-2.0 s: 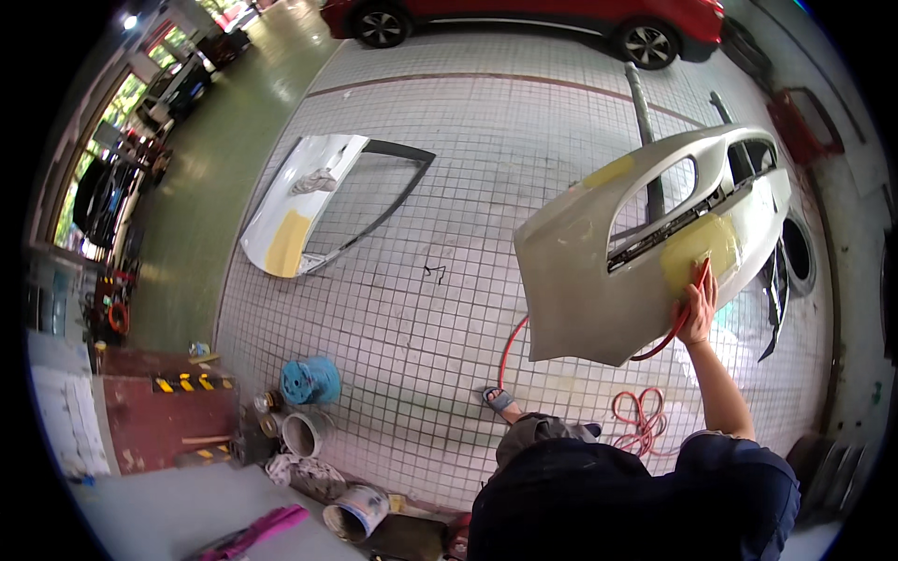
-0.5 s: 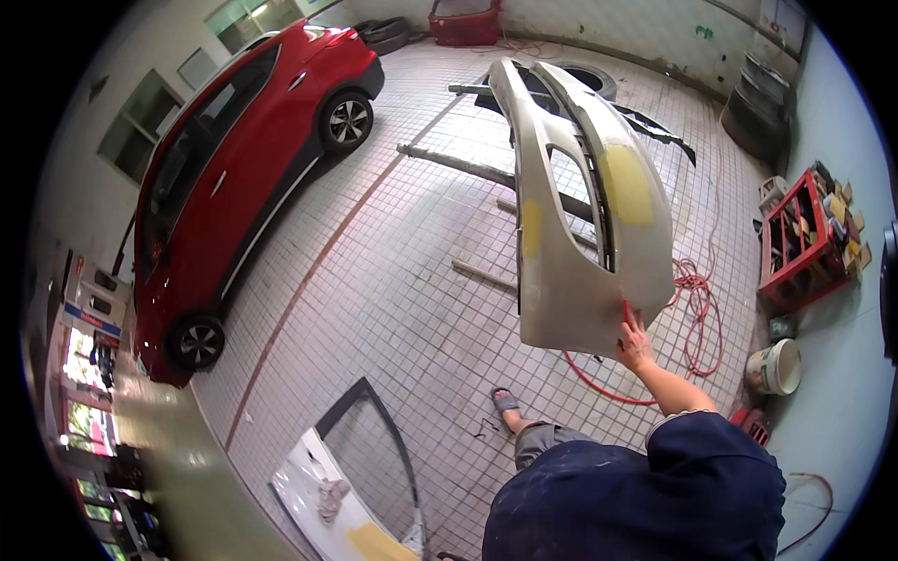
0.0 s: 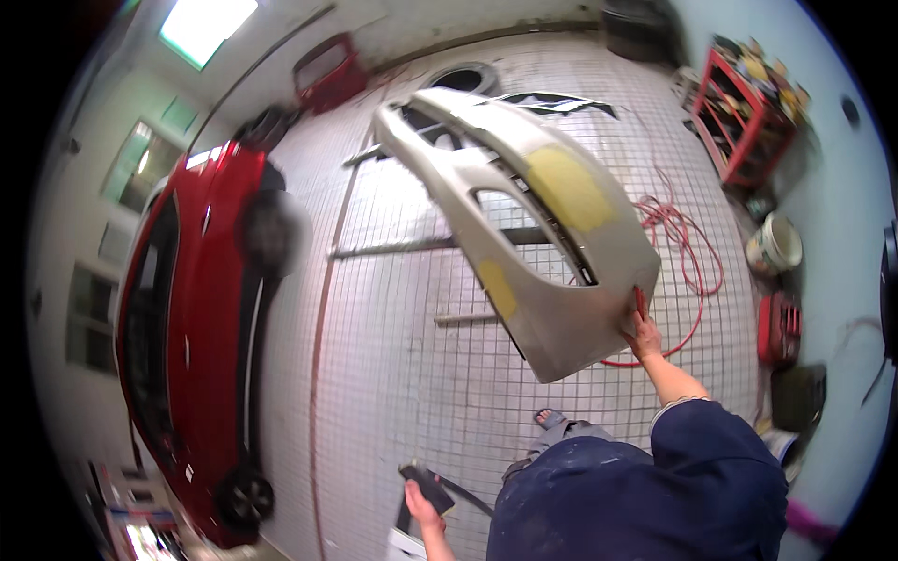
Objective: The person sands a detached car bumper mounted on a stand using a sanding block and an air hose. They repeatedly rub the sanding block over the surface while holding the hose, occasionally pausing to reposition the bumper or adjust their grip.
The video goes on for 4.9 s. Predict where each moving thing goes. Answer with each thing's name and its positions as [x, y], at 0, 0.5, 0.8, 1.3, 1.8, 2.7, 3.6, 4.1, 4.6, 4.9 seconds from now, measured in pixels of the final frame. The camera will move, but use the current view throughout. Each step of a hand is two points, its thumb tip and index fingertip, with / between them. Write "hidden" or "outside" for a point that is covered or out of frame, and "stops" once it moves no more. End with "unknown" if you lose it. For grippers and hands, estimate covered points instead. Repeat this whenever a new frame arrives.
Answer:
black sanding block: [428, 488] [494, 218] [503, 222] [520, 221] [533, 219] [591, 202] [579, 204] [570, 192] [549, 165] [557, 162]
red hose: [644, 320] [641, 341] [634, 370] [525, 324] [547, 245] [532, 248] [491, 201] [452, 168] stops
left hand: [409, 481]/[419, 472] [490, 191]/[503, 203] [494, 186]/[513, 209] [507, 186]/[534, 211] [518, 193]/[536, 210] [525, 254]/[540, 250] [496, 208]/[510, 189] [444, 179]/[461, 169] [441, 187]/[450, 177] [446, 189]/[466, 172]
right hand: [624, 337]/[630, 313] [613, 342]/[637, 329] [607, 370]/[625, 369] [495, 316]/[515, 305] [503, 245]/[545, 217] [577, 211]/[554, 204] [560, 231]/[598, 216] [546, 206]/[574, 186] [540, 184]/[539, 160] [545, 181]/[548, 158]

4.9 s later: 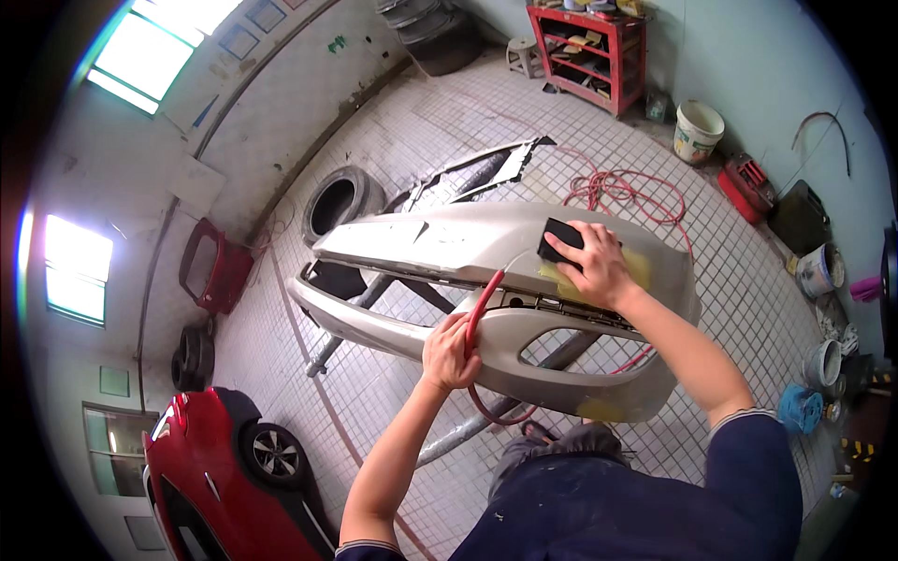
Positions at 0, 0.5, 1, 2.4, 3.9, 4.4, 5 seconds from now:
black sanding block: [561, 241] [582, 226] [572, 240] [598, 280] [588, 273] [570, 266] [614, 275]
red hose: [470, 334] [486, 329] [479, 328] [462, 331] [490, 330] [491, 336] [498, 336]
left hand: [475, 358]/[480, 324] [490, 345]/[489, 317] [487, 343]/[481, 328] [468, 351]/[477, 316] [498, 344]/[494, 317] [501, 351]/[501, 316] [501, 348]/[502, 305]
right hand: [563, 271]/[550, 243] [580, 250]/[573, 223] [568, 258]/[561, 231] [586, 301]/[583, 273] [591, 295]/[573, 282] [578, 289]/[561, 272] [611, 289]/[588, 282]

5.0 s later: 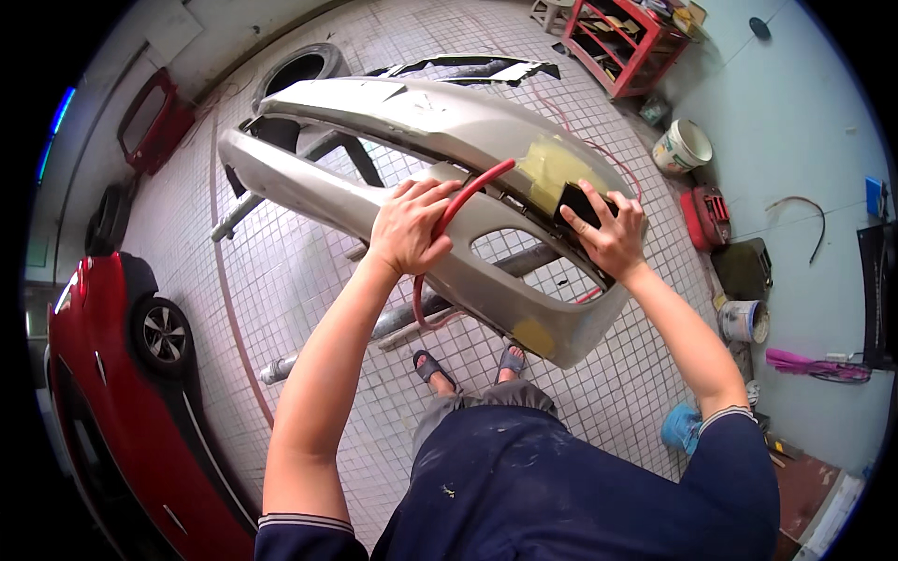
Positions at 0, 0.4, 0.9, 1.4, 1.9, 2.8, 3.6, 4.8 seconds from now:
black sanding block: [584, 208] [601, 222] [597, 209] [584, 203] [574, 196] [579, 196] [679, 356] [604, 184]
red hose: [441, 224] [439, 223] [440, 224] [440, 221] [436, 221] [440, 218] [436, 215] [465, 201]
left hand: [439, 239]/[456, 193] [441, 237]/[454, 202] [446, 238]/[452, 209] [444, 234]/[454, 204] [441, 235]/[454, 197] [443, 233]/[455, 196] [431, 241]/[454, 196] [465, 224]/[480, 192]
right hand: [573, 221]/[555, 204] [594, 234]/[574, 220] [582, 227]/[569, 210] [576, 222]/[561, 206] [568, 218]/[554, 201] [569, 221]/[558, 201] [665, 355]/[682, 345] [585, 199]/[604, 178]

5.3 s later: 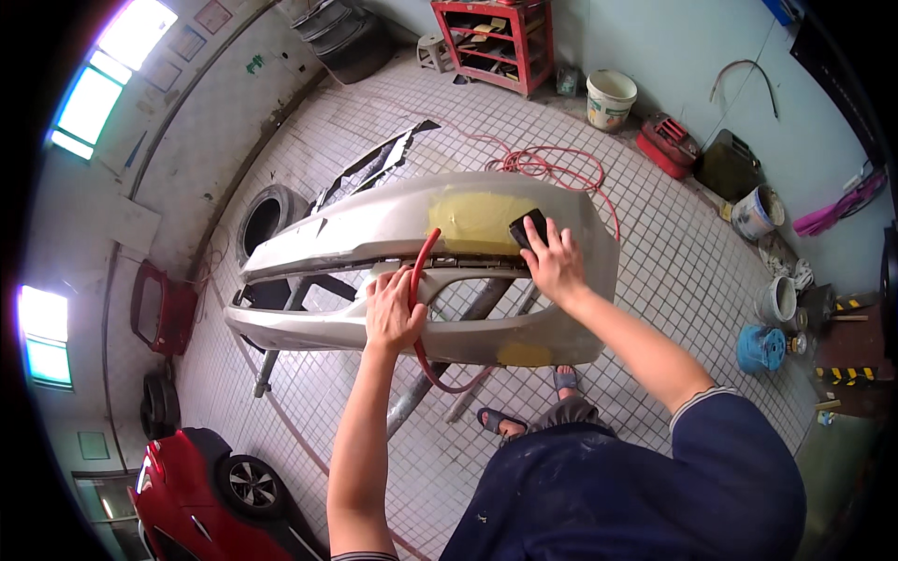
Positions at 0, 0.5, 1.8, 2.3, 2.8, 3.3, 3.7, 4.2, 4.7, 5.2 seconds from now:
black sanding block: [529, 229] [543, 199] [547, 190] [542, 204] [605, 265] [545, 221] [550, 205] [556, 191] [538, 244] [471, 234]
left hand: [420, 307]/[416, 271] [424, 302]/[421, 267] [424, 304]/[425, 270] [423, 303]/[426, 271] [425, 321]/[437, 270] [427, 314]/[429, 269] [430, 310]/[430, 271] [431, 306]/[432, 269] [425, 317]/[437, 278] [417, 308]/[422, 279]
right hand: [524, 246]/[526, 214] [529, 228]/[538, 196] [540, 215]/[542, 187] [536, 225]/[536, 197] [603, 243]/[609, 221] [529, 229]/[538, 203] [535, 222]/[542, 194] [541, 207]/[549, 180] [535, 266]/[523, 240] [477, 257]/[459, 241]

